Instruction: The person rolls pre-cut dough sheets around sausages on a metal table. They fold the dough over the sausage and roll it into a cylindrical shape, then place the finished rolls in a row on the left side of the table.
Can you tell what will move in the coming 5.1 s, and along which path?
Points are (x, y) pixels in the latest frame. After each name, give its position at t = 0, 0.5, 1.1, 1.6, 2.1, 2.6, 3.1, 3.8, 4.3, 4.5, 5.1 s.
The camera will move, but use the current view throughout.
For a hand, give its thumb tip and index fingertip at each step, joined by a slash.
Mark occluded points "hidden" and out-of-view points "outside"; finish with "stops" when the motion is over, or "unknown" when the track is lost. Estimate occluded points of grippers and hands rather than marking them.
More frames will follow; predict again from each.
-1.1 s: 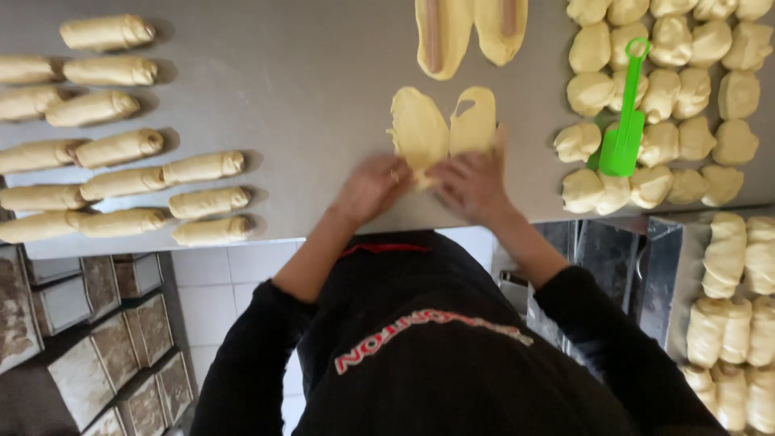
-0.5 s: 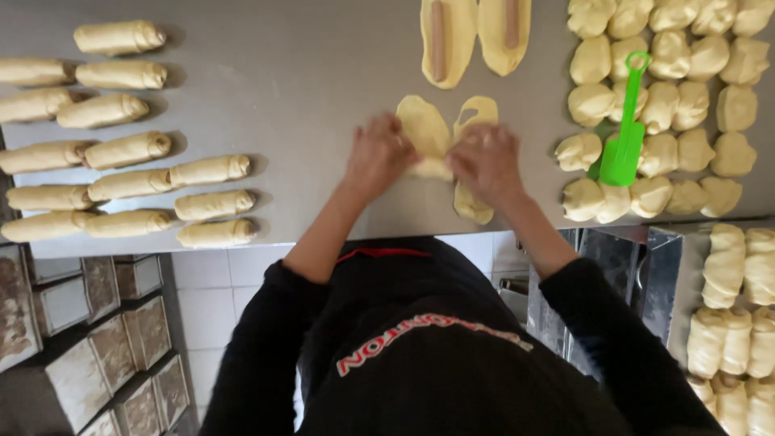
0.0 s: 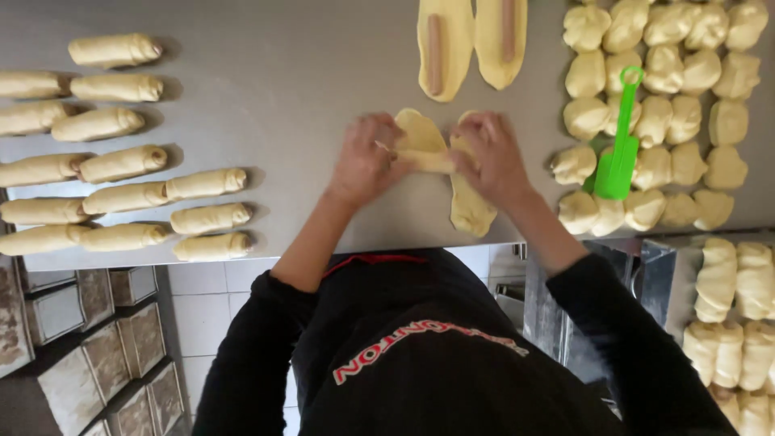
dough sheet wrapped around a sausage: (421, 148) (426, 134) (424, 120) (387, 105) (226, 125) stops
long oval dough sheet: (446, 46) (446, 46) (446, 46) (446, 46) (446, 46) (446, 46) (446, 46) (452, 3) (451, 5) outside outside
pink sausage: (435, 55) (435, 55) (435, 55) (435, 55) (435, 55) (469, 28) (464, 28) (460, 50) hidden hidden hidden
left hand: (417, 163)/(389, 158) (421, 156)/(421, 125) (420, 131)/(411, 107) (372, 119)/(378, 89) (227, 123)/(205, 66) (440, 82)/(447, 18) (449, 94)/outside (466, 44)/(462, 32) (454, 39)/(456, 18) (467, 25)/(453, 3) (468, 6)/outside
right hand: (451, 154)/(455, 136) (439, 135)/(433, 127) (441, 120)/(434, 105) (392, 125)/(383, 99) (347, 57)/(350, 27) (461, 48)/(482, 16) (472, 33)/(482, 12) (468, 17)/(487, 13) (475, 31)/(475, 16) (482, 3)/outside outside

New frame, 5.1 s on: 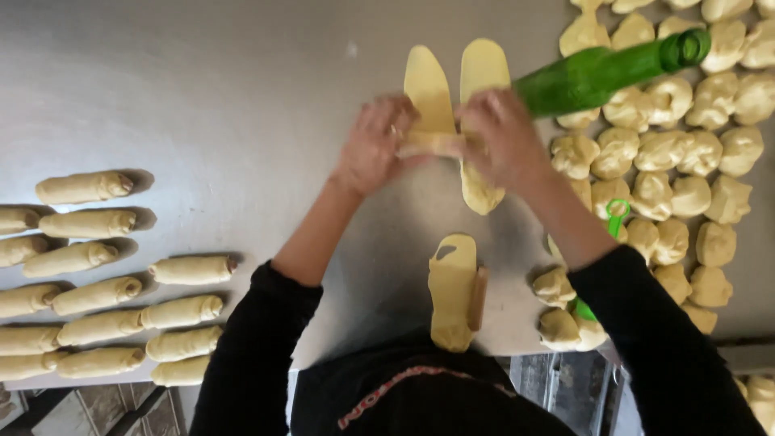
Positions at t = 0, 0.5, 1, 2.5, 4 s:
dough sheet wrapped around a sausage: (193, 269) (193, 269) (193, 269) (167, 286) (206, 315)
long oval dough sheet: (429, 107) (425, 98) (428, 89) (231, 170) (204, 286)
left hand: (436, 159)/(420, 116) (424, 133)/(424, 107) (432, 120)/(419, 75) (209, 292)/(186, 278) (460, 366)/(454, 352)
right hand: (453, 141)/(458, 116) (440, 125)/(443, 111) (445, 109)/(450, 84) (253, 196)/(224, 143) (461, 377)/(472, 354)

